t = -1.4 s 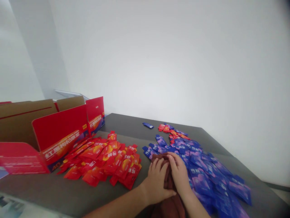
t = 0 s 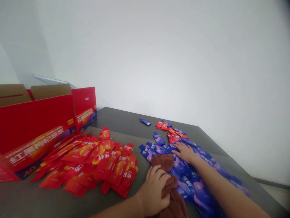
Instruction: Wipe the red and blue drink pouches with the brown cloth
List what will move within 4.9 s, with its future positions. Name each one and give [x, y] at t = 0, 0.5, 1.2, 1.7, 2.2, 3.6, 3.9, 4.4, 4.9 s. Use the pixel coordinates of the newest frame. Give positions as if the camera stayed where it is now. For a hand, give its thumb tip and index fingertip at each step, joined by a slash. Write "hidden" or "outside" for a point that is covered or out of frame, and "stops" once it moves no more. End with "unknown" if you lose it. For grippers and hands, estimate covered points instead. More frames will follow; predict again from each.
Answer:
brown cloth: [169, 185] [170, 184] [169, 178] stops
right hand: [173, 150]/[173, 144] [183, 146]/[186, 150] [176, 135]/[178, 133] unknown

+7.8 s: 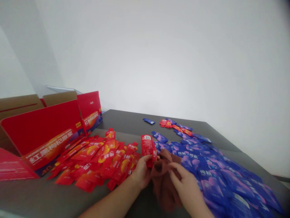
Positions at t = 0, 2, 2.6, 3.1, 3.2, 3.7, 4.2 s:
brown cloth: [165, 180] [177, 166] [186, 158] [174, 172] [173, 175] [166, 185] [165, 183]
red drink pouch: hidden [168, 177] [165, 179] [153, 183] [147, 168] [138, 163] [94, 149]
right hand: [170, 171]/[165, 168] [184, 162]/[181, 159] [200, 157]/[199, 154] [177, 173]/[172, 166] [165, 189]/[153, 186] [171, 180]/[162, 176] [175, 172]/[168, 167]

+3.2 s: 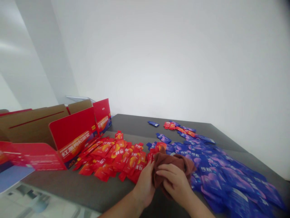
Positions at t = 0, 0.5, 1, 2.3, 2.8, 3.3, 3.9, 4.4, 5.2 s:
brown cloth: [173, 167] [167, 175] [167, 173] [186, 164] [174, 162] [183, 163] [183, 168] [183, 172] [185, 167]
red drink pouch: [151, 160] [144, 157] [108, 147] [121, 150] stops
red drink pouch: [153, 158] [153, 158] [153, 158] [155, 154] [161, 156] [170, 158] [171, 151] [176, 158] [162, 168]
left hand: [158, 160]/[165, 161] [139, 152]/[140, 148] [112, 146]/[114, 143] [153, 170]/[155, 157] [163, 157]/[168, 154] [164, 160]/[168, 154] [166, 167]/[168, 155] [168, 164]/[170, 170] [159, 174]/[164, 176]
right hand: [167, 179]/[157, 176] [173, 173]/[165, 170] [176, 167]/[170, 162] [202, 155]/[201, 152] [169, 171]/[165, 164] [191, 160]/[186, 152] unknown

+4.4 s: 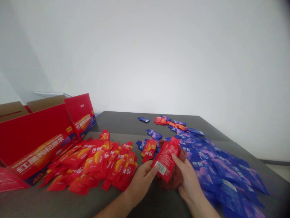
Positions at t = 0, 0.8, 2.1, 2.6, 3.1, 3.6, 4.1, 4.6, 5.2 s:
brown cloth: [175, 173] [176, 165] [171, 167] [171, 167] [172, 166] [172, 165] [172, 165] [176, 162] [171, 161]
red drink pouch: [167, 160] [154, 176] [55, 162] hidden hidden hidden hidden hidden hidden
red drink pouch: [149, 150] [149, 150] [149, 150] [149, 150] [149, 150] [149, 150] [151, 148] [154, 159] [153, 180]
left hand: [158, 166]/[160, 171] [147, 180]/[154, 181] [70, 157]/[76, 155] [98, 184]/[108, 166] [131, 171]/[135, 164] [136, 159]/[136, 153] [156, 158]/[151, 142] [151, 156]/[160, 156] [157, 164]/[162, 157]
right hand: [173, 154]/[171, 147] [180, 154]/[178, 151] [173, 158]/[170, 154] [174, 158]/[170, 155] [174, 158]/[171, 154] [175, 156]/[171, 153] [175, 155]/[172, 152] [184, 158]/[179, 149] [157, 169]/[154, 161]

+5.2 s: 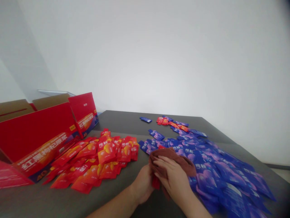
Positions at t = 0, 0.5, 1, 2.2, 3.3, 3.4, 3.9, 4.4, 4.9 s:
brown cloth: [174, 162] [174, 172] [183, 166] [171, 170] [171, 167] [167, 171] [171, 170] [170, 167] [176, 166]
red drink pouch: [156, 180] [166, 159] [166, 168] [122, 173] [119, 172] stops
red drink pouch: hidden hidden hidden hidden [164, 122] [164, 122] [164, 122] [166, 125] [168, 127]
left hand: [159, 164]/[165, 158] [161, 176]/[168, 157] [163, 167]/[165, 169] [115, 169]/[119, 164] [177, 193]/[169, 155] [168, 179]/[169, 157] [168, 180]/[168, 160] [170, 176]/[173, 164] [168, 176]/[171, 163]
right hand: [160, 170]/[157, 162] [172, 156]/[169, 151] [192, 153]/[186, 149] [175, 159]/[168, 156] [165, 162]/[162, 153] [165, 159]/[165, 153] [166, 127]/[166, 123] unknown

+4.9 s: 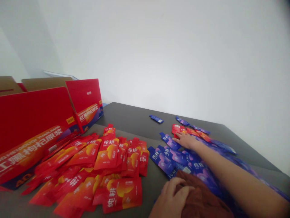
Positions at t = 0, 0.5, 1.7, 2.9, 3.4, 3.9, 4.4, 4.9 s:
brown cloth: [202, 197] [201, 200] [201, 212] outside [185, 204] [189, 192] [194, 196] outside
red drink pouch: hidden hidden [195, 124] [178, 181] [152, 153] [166, 158] [163, 186] [157, 169]
red drink pouch: hidden hidden [206, 133] [174, 191] [200, 215] stops
red drink pouch: [176, 130] [179, 138] stops
red drink pouch: [184, 132] [189, 141] [190, 146] stops
left hand: [189, 210]/[193, 188] outside/[193, 187] [184, 197]/[177, 167] [176, 176]/[178, 167] [146, 151]/[151, 152] [172, 177]/[176, 175] [168, 172]/[173, 180] [160, 165]/[165, 177]
right hand: [175, 137]/[176, 133] [190, 131]/[190, 129] [208, 132]/[203, 124] [190, 178]/[183, 163] outside/[166, 202] [176, 204]/[164, 190] [190, 198]/[187, 169] outside/[161, 214]

